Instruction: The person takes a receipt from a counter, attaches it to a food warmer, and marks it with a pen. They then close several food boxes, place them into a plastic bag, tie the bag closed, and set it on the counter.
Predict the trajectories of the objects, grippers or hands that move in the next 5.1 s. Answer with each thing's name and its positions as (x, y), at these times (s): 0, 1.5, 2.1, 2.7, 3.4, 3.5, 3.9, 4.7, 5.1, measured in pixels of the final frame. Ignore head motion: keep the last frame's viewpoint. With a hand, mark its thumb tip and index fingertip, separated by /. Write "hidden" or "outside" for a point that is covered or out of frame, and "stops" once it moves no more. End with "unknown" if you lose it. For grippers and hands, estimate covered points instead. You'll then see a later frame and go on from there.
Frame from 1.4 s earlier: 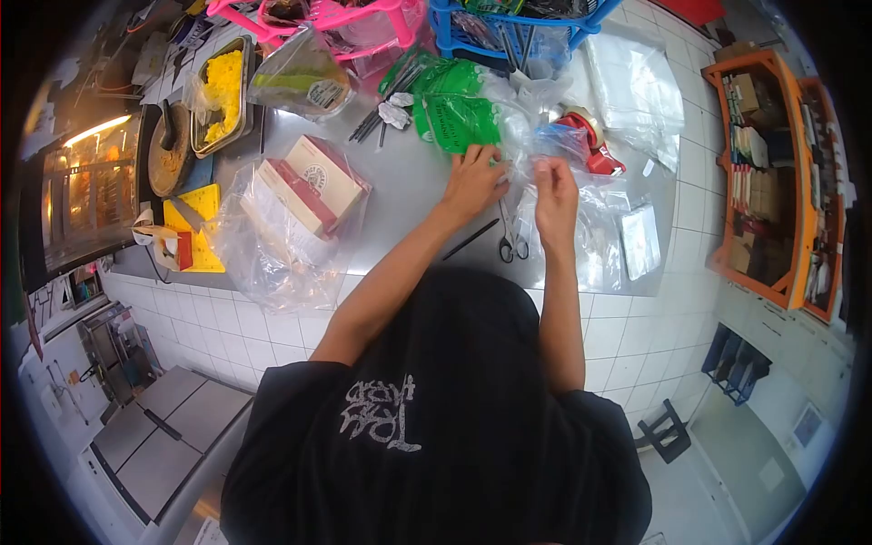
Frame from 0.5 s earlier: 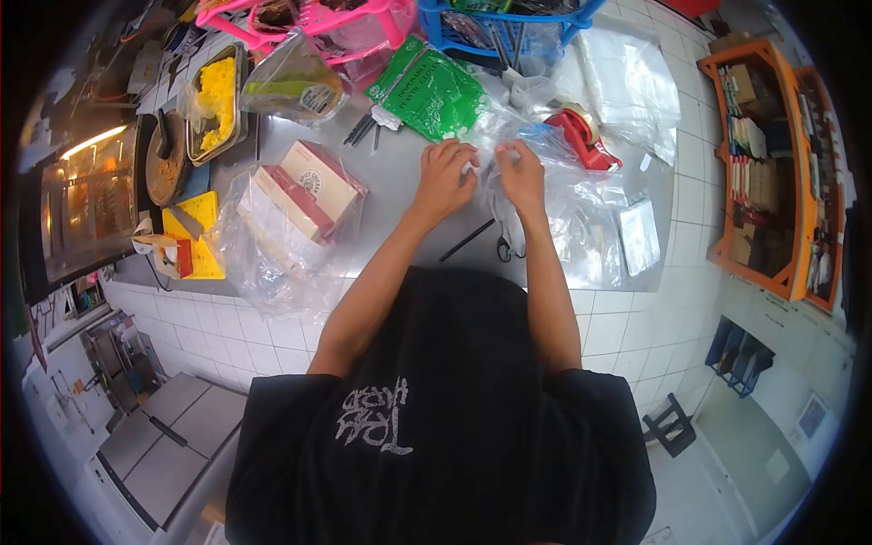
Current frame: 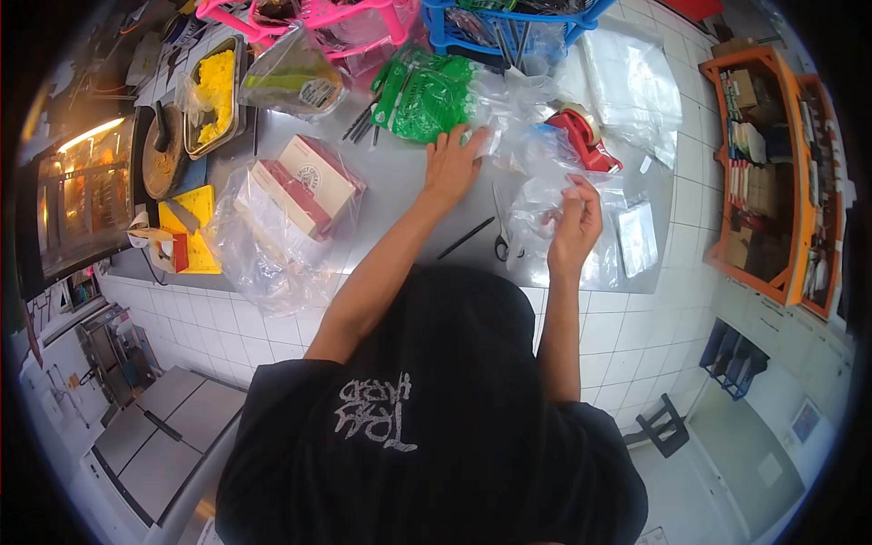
red and cream food boxes in clear bag: (296, 199) (296, 199) (296, 199) (296, 199) (256, 237) (246, 244) (204, 282) stops
clear plastic bag: (548, 198) (550, 218) (523, 269) (270, 304) (245, 138) (263, 140) (221, 299) (221, 302) (227, 308)
green packet of plastic bags: (436, 98) (411, 84) (395, 109) stops
left hand: (477, 161)/(489, 128) (453, 143)/(448, 108) (405, 162)/(467, 160) (266, 299)/(221, 276) (252, 270)/(240, 256) (247, 288)/(245, 272) (182, 334)/(183, 322) (171, 337)/(174, 331) (189, 331)/(194, 326)
right hand: (567, 188)/(564, 187) (592, 192)/(585, 194) (596, 205)/(581, 211) (113, 263)/(115, 151) (257, 132)/(253, 118) (271, 115)/(268, 99) (241, 278)/(242, 266) (233, 268)/(231, 259) (233, 301)/(240, 310)

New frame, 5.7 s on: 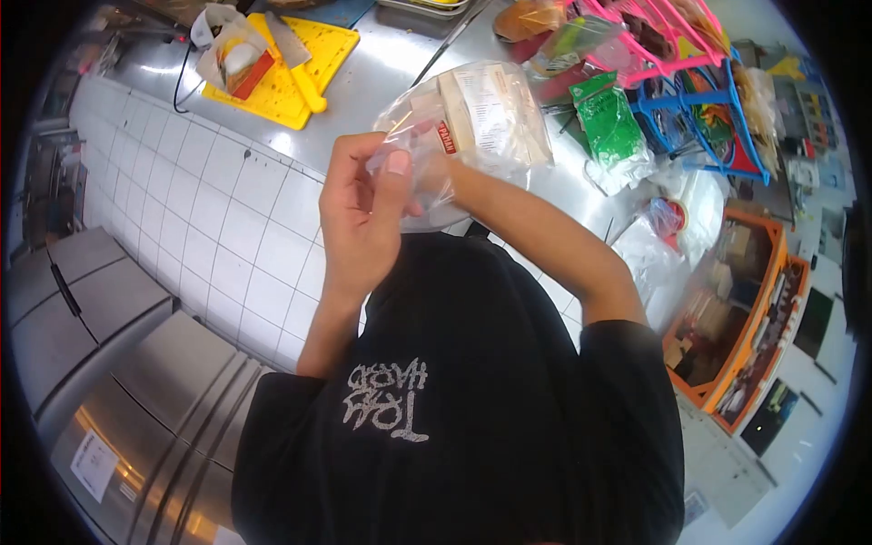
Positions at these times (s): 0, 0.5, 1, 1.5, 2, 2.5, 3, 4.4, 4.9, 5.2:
red and cream food boxes in clear bag: (477, 120) (481, 110) (521, 122) (600, 95) (562, 103) (560, 106) (586, 106) (541, 184) (544, 178) (550, 176)
clear plastic bag: (420, 170) (427, 140) (489, 98) (575, 73) (492, 125) (482, 127) (570, 130) (544, 125) (532, 168) (523, 124)
left hand: (403, 149)/(399, 136) (400, 101)/(399, 86) (470, 15)/(456, 0) (524, 137)/outside (502, 124)/(523, 82) (521, 124)/(523, 102) (504, 91)/(512, 67) (508, 147)/(495, 133) (497, 167)/(501, 139) (497, 157)/(503, 145)
right hand: (383, 165)/(377, 145) (485, 140)/(481, 126) (636, 114)/(610, 93) (604, 52)/(594, 17) (385, 129)/(370, 106) (376, 186)/(371, 169) (647, 195)/(657, 176) (661, 197)/(663, 195) (687, 180)/(686, 179) (728, 191)/(724, 189)

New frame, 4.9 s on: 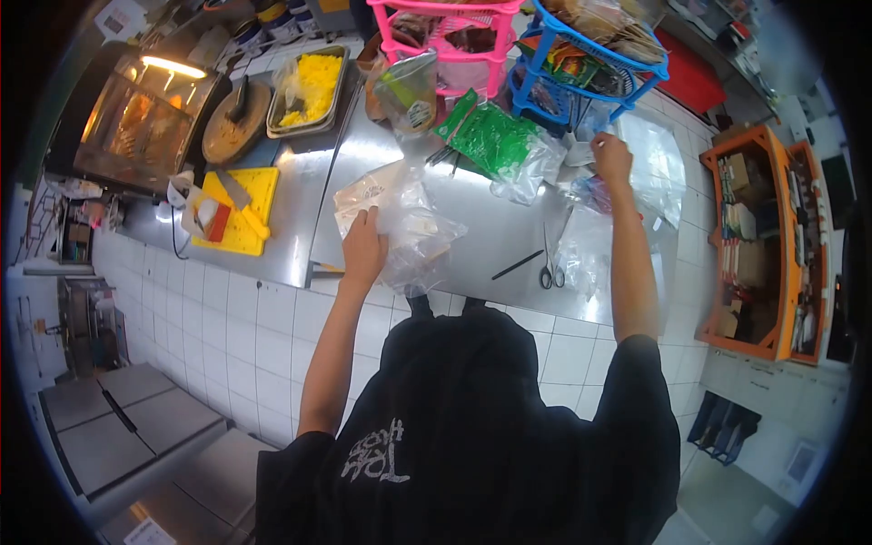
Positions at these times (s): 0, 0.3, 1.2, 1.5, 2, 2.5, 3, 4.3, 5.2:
red and cream food boxes in clear bag: (398, 222) (396, 219) (402, 243) (395, 240) (393, 243) (392, 242) (388, 210) (538, 329) (638, 421)
clear plastic bag: (413, 218) (381, 187) (390, 180) (377, 185) (381, 177) (379, 174) (369, 175) (652, 446) (646, 513)
left hand: (381, 231)/(375, 208) (371, 224)/(374, 212) (380, 212)/(377, 210) (381, 208)/(376, 217) (381, 212)/(379, 215) (377, 215)/(379, 216) (377, 210)/(376, 217) (597, 412)/(610, 403) (660, 459)/(669, 454)
right hand: (593, 140)/(594, 140) (624, 117)/(623, 119) (393, 209)/(396, 204) (397, 213)/(399, 209) (390, 219)/(391, 216) (384, 224)/(385, 218) (377, 222)/(386, 216) (564, 385)/(558, 371) (624, 472)/(624, 458)

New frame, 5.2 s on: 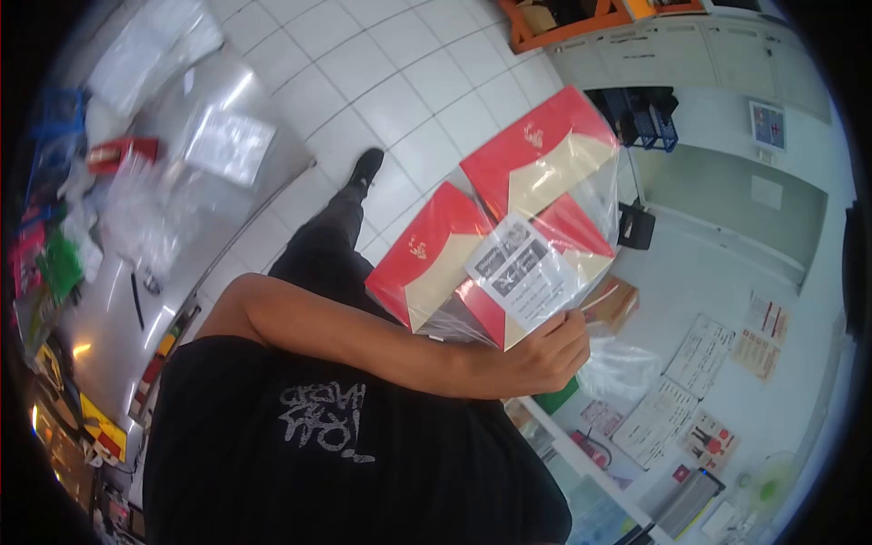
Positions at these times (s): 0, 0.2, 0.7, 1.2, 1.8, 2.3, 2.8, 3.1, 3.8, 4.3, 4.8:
red and cream food boxes in clear bag: (504, 238) (525, 148) (589, 24) outside outside stops
clear plastic bag: (613, 368) (644, 285) (628, 53) outside outside outside outside stops
left hand: (563, 345)/(575, 329) (617, 228)/(629, 214) (655, 12)/(653, 8) outside outside outside outside outside stops
right hand: (539, 323)/(525, 303) (565, 231)/(551, 209) (630, 65)/(617, 42) outside outside outside stops

